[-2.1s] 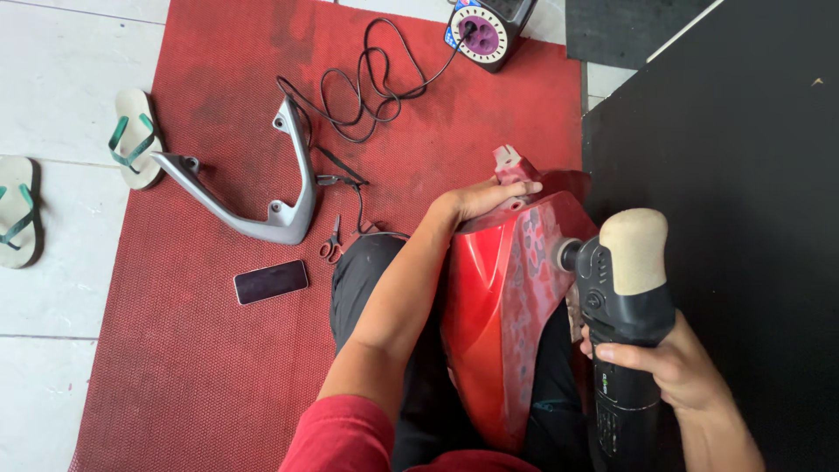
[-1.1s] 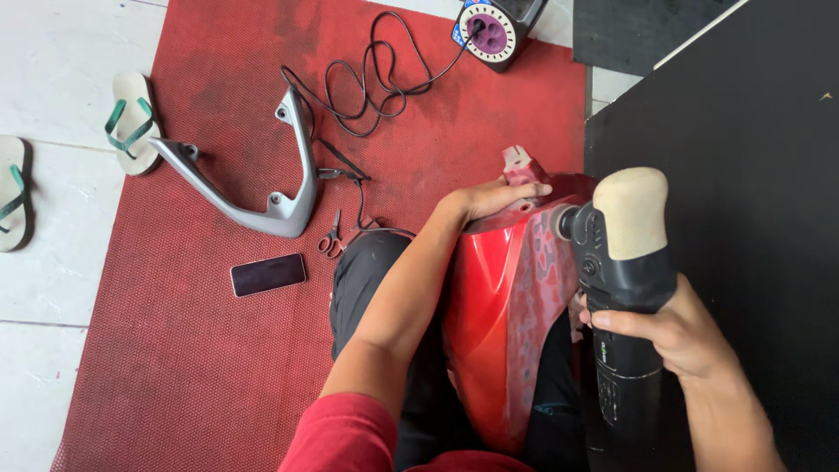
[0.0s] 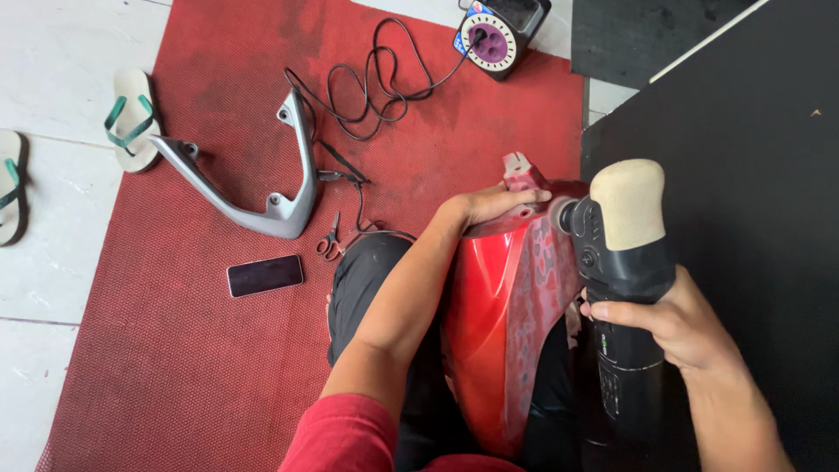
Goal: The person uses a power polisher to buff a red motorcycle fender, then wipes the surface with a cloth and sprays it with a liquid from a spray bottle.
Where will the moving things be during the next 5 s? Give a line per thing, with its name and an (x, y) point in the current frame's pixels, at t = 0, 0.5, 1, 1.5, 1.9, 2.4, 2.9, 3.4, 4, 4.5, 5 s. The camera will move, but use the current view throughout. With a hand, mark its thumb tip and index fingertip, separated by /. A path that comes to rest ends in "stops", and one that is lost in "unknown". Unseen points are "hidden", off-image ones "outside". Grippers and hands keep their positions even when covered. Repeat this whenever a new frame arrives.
black power polisher: (625, 288) (626, 322) (627, 295) (624, 294) (624, 293) (623, 311) (624, 343) (624, 368) (624, 364) (629, 338) (624, 340)
right hand: (598, 313)/(594, 286) (602, 347)/(594, 317) (599, 319)/(594, 294) (598, 322)/(593, 293) (597, 318)/(593, 290) (597, 337)/(592, 306) (596, 365)/(590, 334) (598, 401)/(595, 367) (597, 390)/(593, 358) (600, 361)/(598, 330) (596, 362)/(594, 333)

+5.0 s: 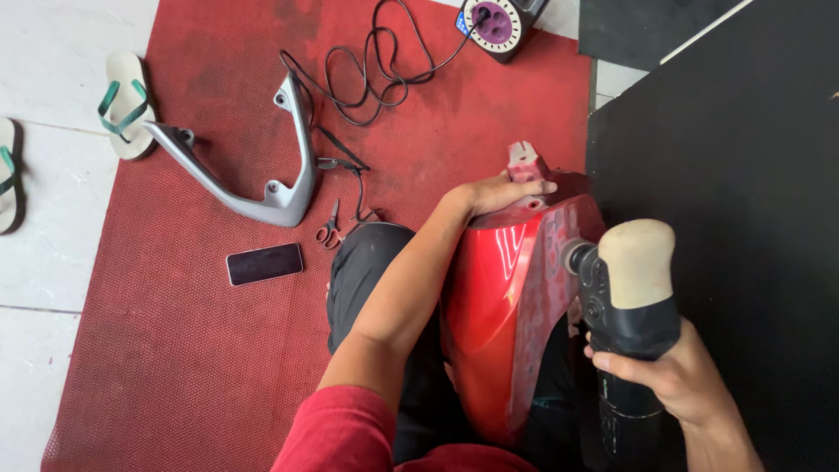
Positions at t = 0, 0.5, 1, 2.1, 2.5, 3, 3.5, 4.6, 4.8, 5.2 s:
black power polisher: (631, 336) (631, 348) (629, 376) (629, 342) (633, 303) (633, 313) (623, 364) (632, 326) (635, 303) (642, 253)
left hand: (550, 190)/(536, 190) (549, 188)/(520, 186) (549, 189)/(522, 184) (549, 190)/(527, 187) (550, 190)/(527, 186) (545, 187)/(523, 185) (546, 188)/(523, 185) (549, 189)/(523, 186) (549, 192)/(525, 191) (539, 186)/(524, 205)
right hand: (600, 358)/(599, 328) (602, 373)/(598, 345) (607, 409)/(604, 376) (602, 370)/(595, 337) (606, 333)/(598, 302) (610, 340)/(601, 305) (601, 393)/(593, 357) (607, 352)/(600, 322) (609, 332)/(601, 302) (632, 288)/(614, 235)

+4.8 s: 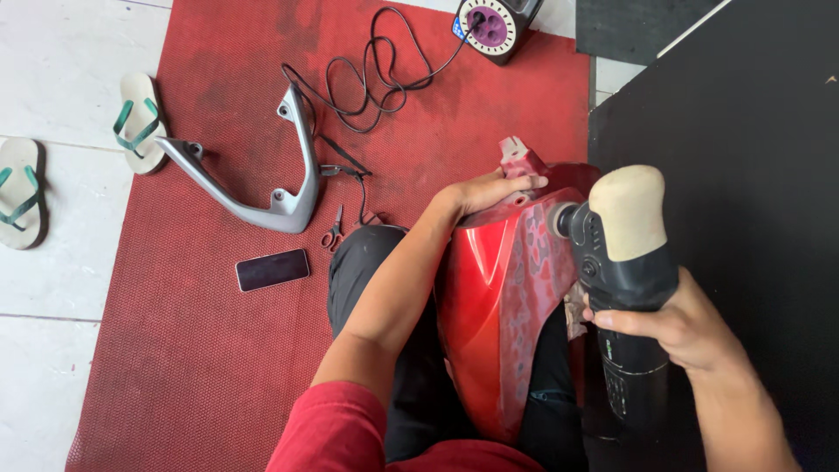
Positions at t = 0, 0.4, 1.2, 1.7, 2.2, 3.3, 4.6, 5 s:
red motorcycle fender: (506, 290) (499, 286) (394, 179) (379, 141) (378, 160) (401, 143) (413, 138) (406, 63)
black power polisher: (629, 291) (660, 267) (668, 230) (535, 168) (481, 198) (463, 263) stops
white cloth: (574, 311) (574, 311) (574, 311) (574, 311) (574, 311) (561, 304) (629, 174) (542, 168)
left hand: (542, 184)/(521, 185) (531, 179)/(520, 198) (327, 83)/(345, 88) (303, 78)/(310, 86) (325, 92)/(316, 99) (299, 80)/(330, 80) (312, 78)/(353, 68) (315, 90)/(350, 70)
right hand: (601, 320)/(593, 291) (619, 274)/(603, 223) (617, 181)/(601, 149) (517, 179)/(510, 159) (462, 210)/(465, 206) (528, 293)/(549, 293) (577, 193)/(607, 151) (409, 166)/(412, 126)

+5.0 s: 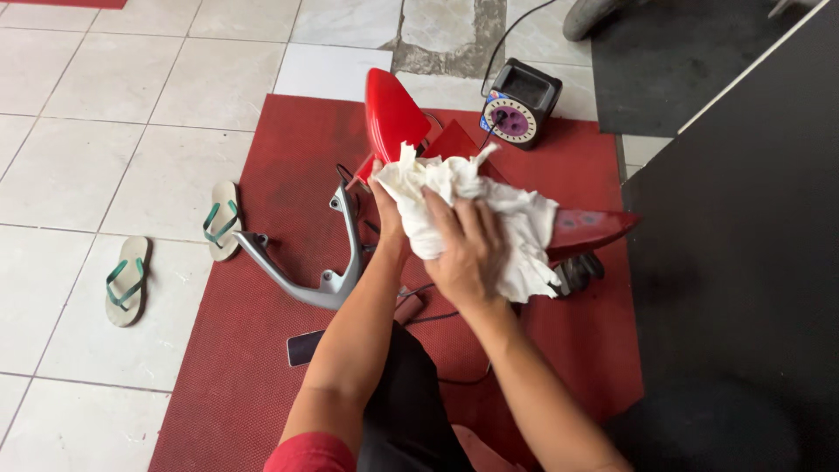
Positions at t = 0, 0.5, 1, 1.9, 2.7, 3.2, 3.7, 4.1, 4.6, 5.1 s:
red motorcycle fender: (443, 147) (457, 200) (436, 152) (417, 175) (519, 172) (502, 160) (472, 190) (450, 183) (440, 217) (424, 180)
white cloth: (478, 216) (595, 217) (477, 233) (516, 208) (491, 230) (489, 220) (669, 159) (558, 240) (578, 248) (502, 264)
left hand: (371, 173)/(399, 156) (379, 161)/(412, 153) (396, 169)/(413, 172) (338, 171)/(366, 157) (390, 176)/(420, 164) (386, 178)/(411, 174) (355, 173)/(392, 158) (374, 186)/(399, 169) (345, 212)/(375, 192) (393, 211)/(408, 204)
right hand: (436, 227)/(435, 196) (620, 223)/(628, 207) (425, 241)/(431, 212) (516, 225)/(523, 200) (440, 241)/(421, 221) (454, 234)/(469, 215) (670, 157)/(681, 128) (509, 232)/(529, 207) (573, 233)/(582, 207) (470, 252)/(481, 205)

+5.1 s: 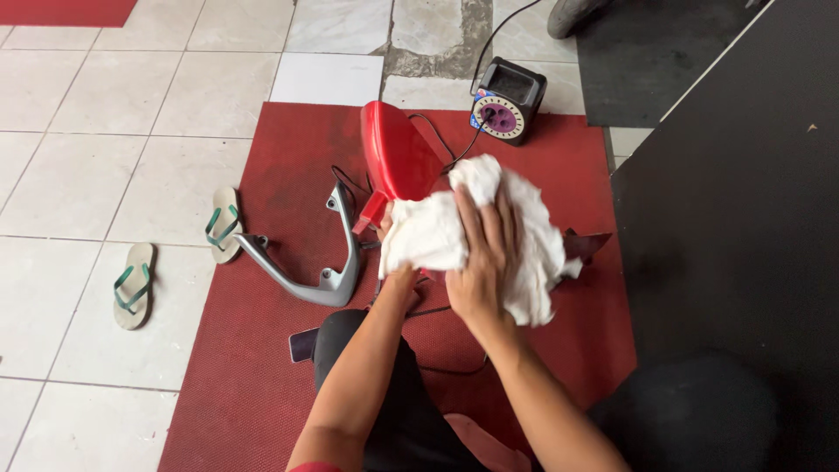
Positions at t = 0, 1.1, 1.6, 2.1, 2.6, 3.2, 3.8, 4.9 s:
red motorcycle fender: (417, 173) (446, 208) (516, 196) (556, 135) (545, 197) (496, 212) (514, 231) (534, 212)
white cloth: (478, 236) (612, 208) (647, 216) (621, 135) (614, 159) (577, 256) (564, 368) (564, 368)
black spray bottle: (557, 258) (557, 258) (557, 258) (557, 258) hidden hidden (572, 257) (636, 265)
left hand: (388, 205)/(403, 198) (349, 191)/(377, 180) (392, 204)/(432, 193) (432, 203)/(427, 221) (439, 200)/(489, 206) (415, 230)/(473, 233) (432, 230)/(478, 240) (443, 216)/(493, 223)
right hand: (454, 232)/(462, 186) (633, 193)/(632, 174) (655, 200)/(628, 171) (664, 54)/(661, 36) (658, 62)/(653, 61) (558, 242)/(573, 230) (557, 266)/(599, 252) (624, 257)/(654, 222)

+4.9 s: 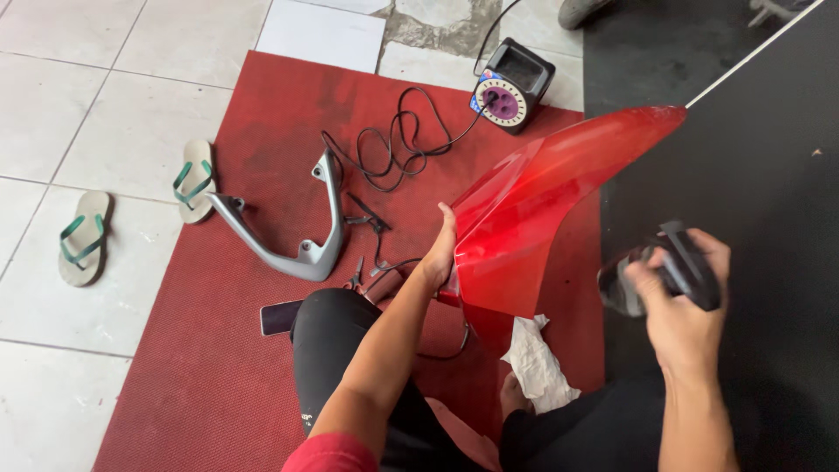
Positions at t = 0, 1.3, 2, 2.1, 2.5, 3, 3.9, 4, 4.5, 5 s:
red motorcycle fender: (531, 210) (547, 216) (544, 208) (543, 203) (541, 205) (542, 209) (528, 196) (521, 193) stops
black spray bottle: (655, 275) (597, 316) (592, 324) (587, 328) (580, 320) (575, 323) (584, 317) (586, 319) (597, 315) (593, 324)
left hand: (440, 202)/(487, 215) (458, 198)/(504, 214) (454, 198)/(504, 209) (452, 198)/(503, 209) (453, 205)/(502, 223) (458, 202)/(509, 220) (442, 200)/(486, 224) (439, 200)/(487, 221) (438, 202)/(485, 212) (434, 205)/(480, 216)
right hand: (632, 266)/(667, 235) (574, 286)/(579, 260) (561, 294)/(566, 268) (554, 299)/(560, 273) (542, 296)/(546, 278) (539, 288)/(546, 283) (545, 272)/(543, 262) (544, 272)/(537, 257) (560, 262)/(555, 254) (542, 285)/(543, 271)

